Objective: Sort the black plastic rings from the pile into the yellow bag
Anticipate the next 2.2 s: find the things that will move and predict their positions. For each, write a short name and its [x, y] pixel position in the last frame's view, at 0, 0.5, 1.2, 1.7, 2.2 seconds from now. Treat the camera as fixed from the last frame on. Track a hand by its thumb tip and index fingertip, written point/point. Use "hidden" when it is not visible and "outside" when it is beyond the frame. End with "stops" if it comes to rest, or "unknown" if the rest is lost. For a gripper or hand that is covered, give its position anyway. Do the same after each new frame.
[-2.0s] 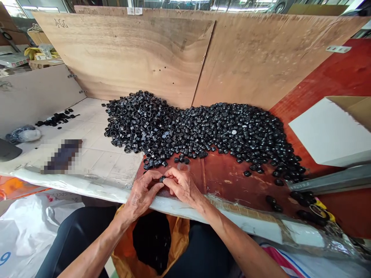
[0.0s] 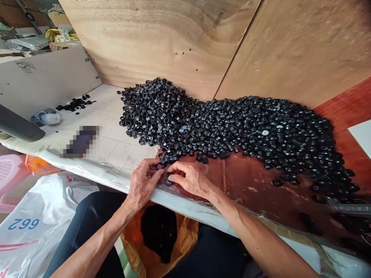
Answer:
black plastic ring: [168, 181] [173, 173] [167, 171] [168, 170] [166, 174]
left hand: [162, 170]/[159, 163] [166, 174]/[163, 166] [167, 176]/[165, 171] stops
right hand: [170, 178]/[169, 176] [172, 178]/[176, 176] [167, 173]/[169, 171] [167, 172]/[171, 173] [169, 167]/[172, 177]

